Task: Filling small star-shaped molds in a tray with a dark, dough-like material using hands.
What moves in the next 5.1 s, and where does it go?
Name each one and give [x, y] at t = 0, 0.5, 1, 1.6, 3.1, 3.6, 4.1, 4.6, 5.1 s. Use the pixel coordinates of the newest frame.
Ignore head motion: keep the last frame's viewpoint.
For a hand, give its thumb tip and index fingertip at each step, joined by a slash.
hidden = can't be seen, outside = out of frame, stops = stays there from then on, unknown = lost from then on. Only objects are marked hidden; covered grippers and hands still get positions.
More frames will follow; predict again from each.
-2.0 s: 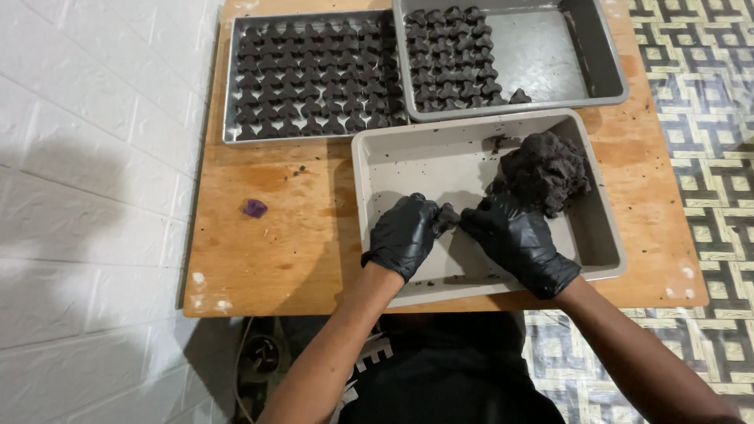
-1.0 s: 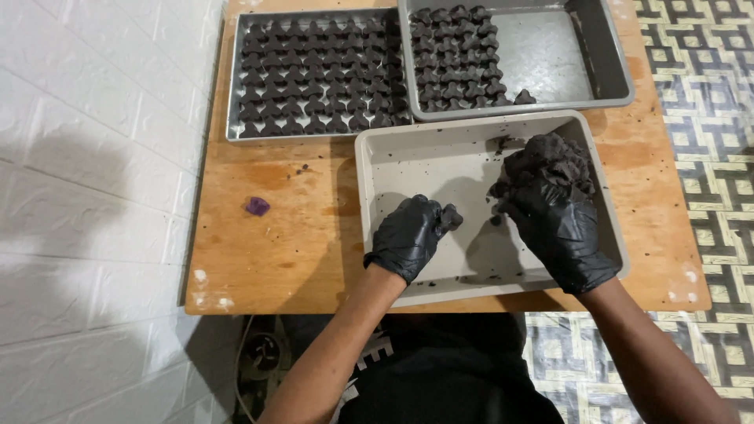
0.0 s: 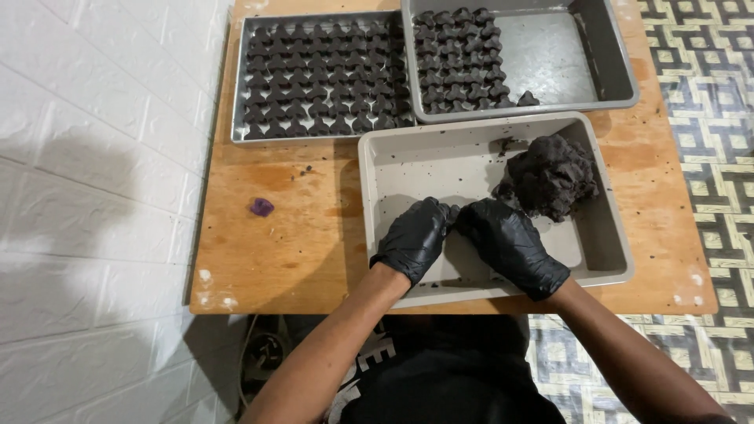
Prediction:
small metal cookie cutter: [452, 214] [455, 213] [453, 211] [425, 180] [444, 186] [446, 180] [444, 182] [444, 205] [441, 198]
small dark dough piece: [454, 213] [455, 212] [454, 210] [448, 221] [540, 64] [519, 78] [515, 80] [520, 82] [520, 82]
left hand: [452, 221]/[449, 219] [450, 222]/[448, 216] [443, 224]/[440, 218] [419, 182]/[416, 179] [435, 187]/[435, 180] [437, 182]/[437, 174] [435, 184]/[435, 177] [442, 208]/[437, 193] [436, 197]/[443, 172]
right hand: [453, 226]/[458, 212] [453, 223]/[455, 209] [458, 221]/[461, 212] [461, 218]/[454, 198] [538, 51]/[536, 71] [515, 68]/[518, 74] [523, 65]/[525, 72] [516, 184]/[508, 163] [493, 206]/[502, 183]

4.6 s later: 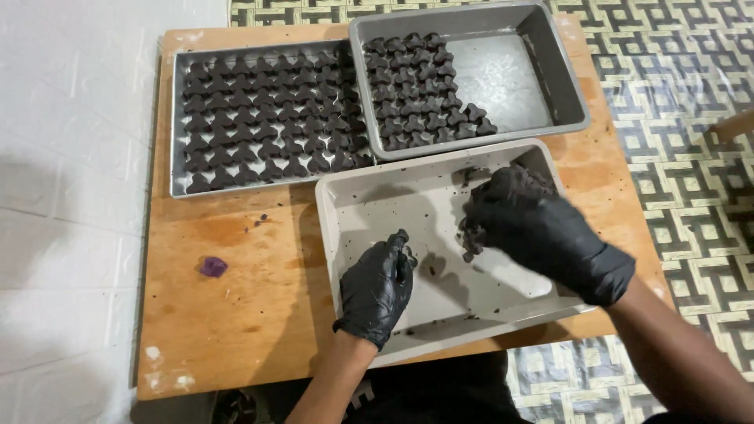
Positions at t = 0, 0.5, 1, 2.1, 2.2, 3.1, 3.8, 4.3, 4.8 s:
small metal cookie cutter: [409, 254] [405, 252] [400, 248] [406, 246] [409, 247] [421, 262] [421, 265] [419, 265] [414, 264]
small dark dough piece: hidden hidden [425, 273] [447, 263] [441, 260] [477, 272] [468, 263] [463, 257] [416, 264]
left hand: [408, 258]/[401, 241] [400, 252]/[404, 224] [402, 243]/[400, 222] [409, 241]/[408, 225] [410, 245]/[413, 226] [424, 274]/[423, 248] [420, 273]/[424, 248] [431, 270]/[425, 243] [427, 270]/[420, 248]
right hand: [480, 233]/[470, 210] [459, 248]/[466, 222] [422, 284]/[423, 275] [459, 294]/[444, 262] [457, 292]/[441, 259] [478, 272]/[454, 257] [507, 201]/[518, 246] [451, 258]/[446, 233] [418, 271]/[414, 259]

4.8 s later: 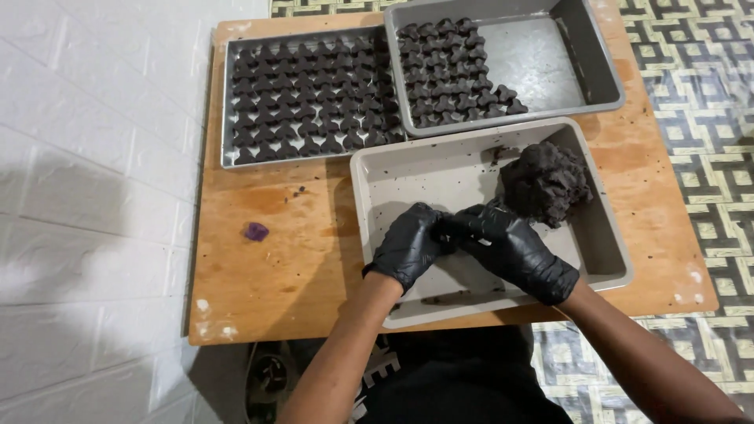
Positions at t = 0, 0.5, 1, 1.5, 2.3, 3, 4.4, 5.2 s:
left hand: [456, 241]/[450, 220] [450, 246]/[450, 225] [448, 235]/[443, 218] [443, 246]/[432, 221] [439, 247]/[433, 233] [438, 243]/[431, 230] [454, 274]/[437, 239] [468, 273]/[433, 223]
right hand: [448, 235]/[445, 223] [458, 235]/[454, 225] [452, 232]/[456, 222] [453, 242]/[453, 230] [464, 250]/[451, 225] [451, 260]/[438, 241] [437, 228]/[436, 214] [458, 215]/[454, 209]

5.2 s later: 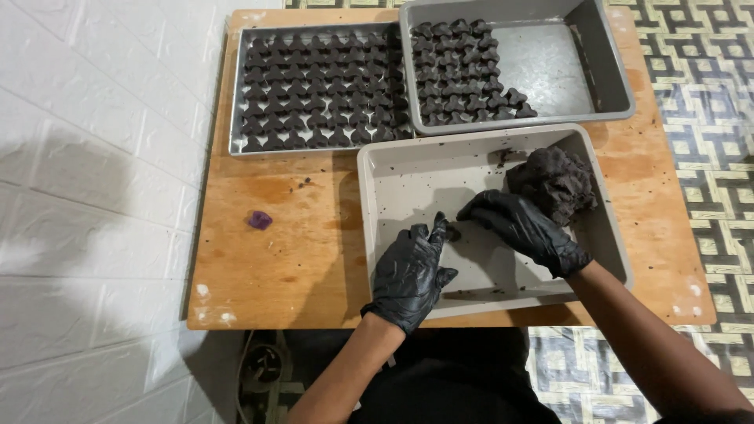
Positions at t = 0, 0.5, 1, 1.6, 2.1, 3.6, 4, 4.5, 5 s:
left hand: [470, 270]/[437, 219] [459, 267]/[436, 217] [465, 270]/[429, 227] [453, 266]/[434, 222] [442, 245]/[431, 247] [452, 248]/[432, 202] [450, 248]/[430, 201] [449, 247]/[433, 206] [445, 242]/[427, 205]
right hand: [464, 211]/[460, 205] [463, 231]/[462, 215] [442, 223]/[443, 213] [446, 226]/[450, 218] [456, 228]/[457, 211] [445, 233]/[448, 208] [457, 224]/[460, 216] [454, 216]/[455, 198] [443, 237]/[445, 211]

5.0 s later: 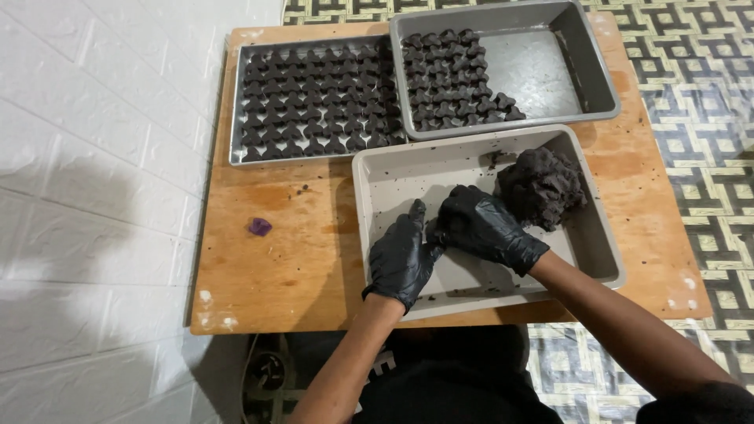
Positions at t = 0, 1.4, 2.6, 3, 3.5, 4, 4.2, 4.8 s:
small metal cookie cutter: hidden [436, 237] [443, 231] [442, 231] [447, 214] [407, 199] stops
left hand: [440, 242]/[421, 207] [435, 240]/[428, 241] [434, 243]/[432, 226] [436, 244]/[433, 224] [449, 221]/[435, 216] [407, 207]/[397, 205] stops
right hand: [437, 237]/[438, 212] [446, 242]/[444, 228] [444, 238]/[445, 231] [445, 239]/[445, 229] [451, 224]/[452, 205] [440, 249]/[430, 230] [439, 244]/[433, 233] [436, 227]/[431, 217]

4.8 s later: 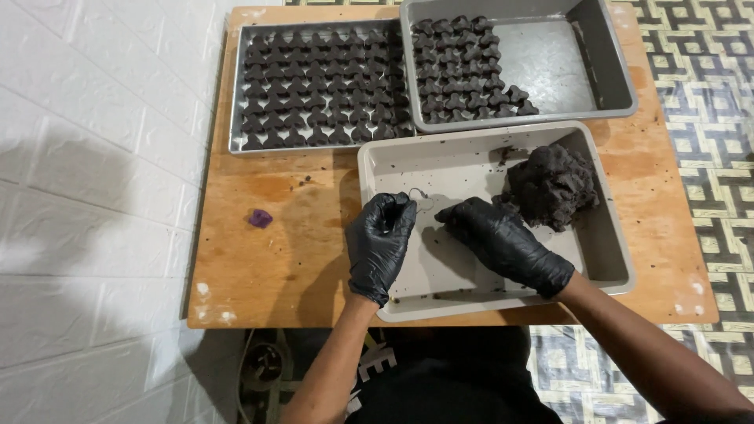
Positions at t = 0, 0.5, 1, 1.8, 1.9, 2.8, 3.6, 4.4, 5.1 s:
small metal cookie cutter: [418, 198] [426, 200] [423, 193] [437, 220] [437, 219] [441, 218] [426, 210] [455, 235] [450, 228]
small dark dough piece: [447, 221] [522, 71] [502, 71] [513, 78] stops
small dark dough piece: hidden hidden hidden hidden hidden [515, 222] [443, 231] [501, 228] [461, 228]
left hand: [416, 206]/[405, 202] [418, 208]/[412, 201] [416, 203]/[409, 195] [435, 216]/[430, 219] [435, 218]/[432, 205] [432, 222]/[444, 201] [423, 201]/[423, 184] [459, 257]/[454, 212] [454, 247]/[443, 218]
right hand: [445, 226]/[439, 216] [514, 71]/[516, 66] [498, 64]/[516, 76] [495, 193]/[495, 206] [491, 206]/[492, 216] [496, 214]/[499, 195] [444, 238]/[439, 233] [498, 214]/[494, 207] [463, 236]/[455, 213]

